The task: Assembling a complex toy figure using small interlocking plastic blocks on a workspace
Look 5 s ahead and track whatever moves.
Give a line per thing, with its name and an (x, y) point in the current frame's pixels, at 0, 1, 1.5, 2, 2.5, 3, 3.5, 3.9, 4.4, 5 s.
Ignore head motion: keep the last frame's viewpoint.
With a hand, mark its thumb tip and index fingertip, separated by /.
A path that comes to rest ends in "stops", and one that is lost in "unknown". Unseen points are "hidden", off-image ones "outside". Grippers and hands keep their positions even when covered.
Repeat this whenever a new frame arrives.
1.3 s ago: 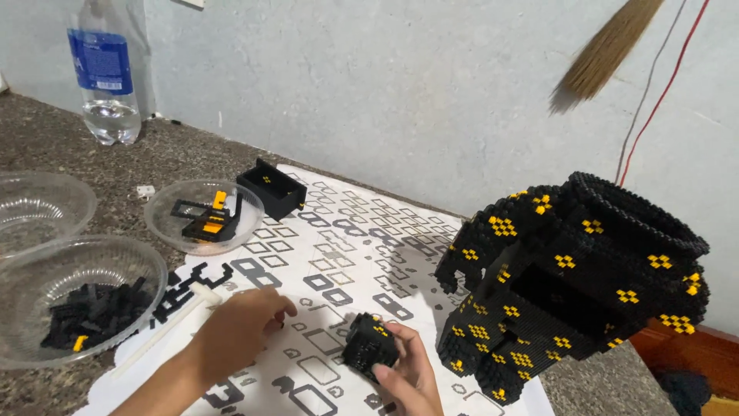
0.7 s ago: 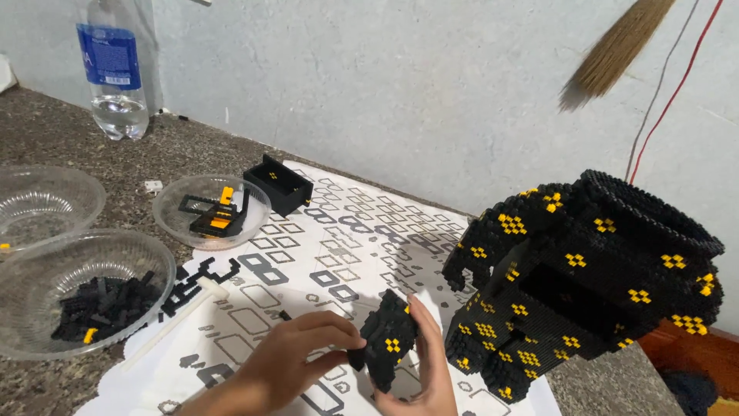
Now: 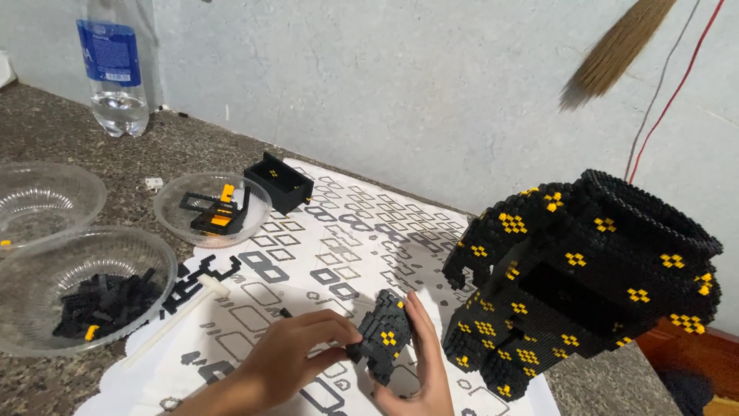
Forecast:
small black block assembly with yellow pattern: (385, 335) (374, 358) (379, 370) (374, 349) (376, 351) (373, 343) (375, 341) (373, 342) (363, 351) (364, 350)
left hand: (347, 354)/(355, 342) (355, 360)/(366, 334) (363, 372)/(358, 359) (350, 344)/(364, 325) (358, 361)/(371, 313) (353, 349)/(362, 311) (348, 360)/(360, 306) (350, 360)/(358, 323) (351, 367)/(351, 336) (348, 370)/(351, 340)
right hand: (375, 378)/(404, 302) (386, 385)/(397, 317) (391, 387)/(399, 329) (361, 387)/(395, 314) (396, 345)/(381, 332) (363, 367)/(377, 323) (362, 363)/(369, 330) (364, 361)/(371, 333) (359, 365)/(359, 341) (351, 376)/(355, 336)

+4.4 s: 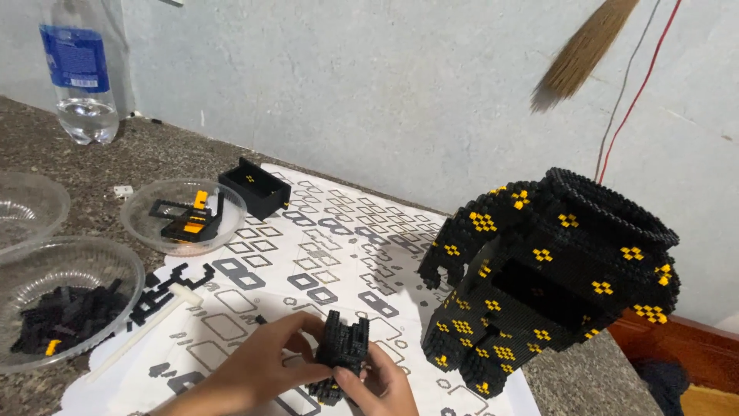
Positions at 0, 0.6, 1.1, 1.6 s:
left hand: (328, 370)/(328, 338) (325, 373)/(329, 343) (297, 342)/(307, 319) (221, 248)/(228, 246)
right hand: (337, 367)/(337, 343) (328, 379)/(333, 339) (333, 382)/(343, 351) (338, 366)/(350, 340)

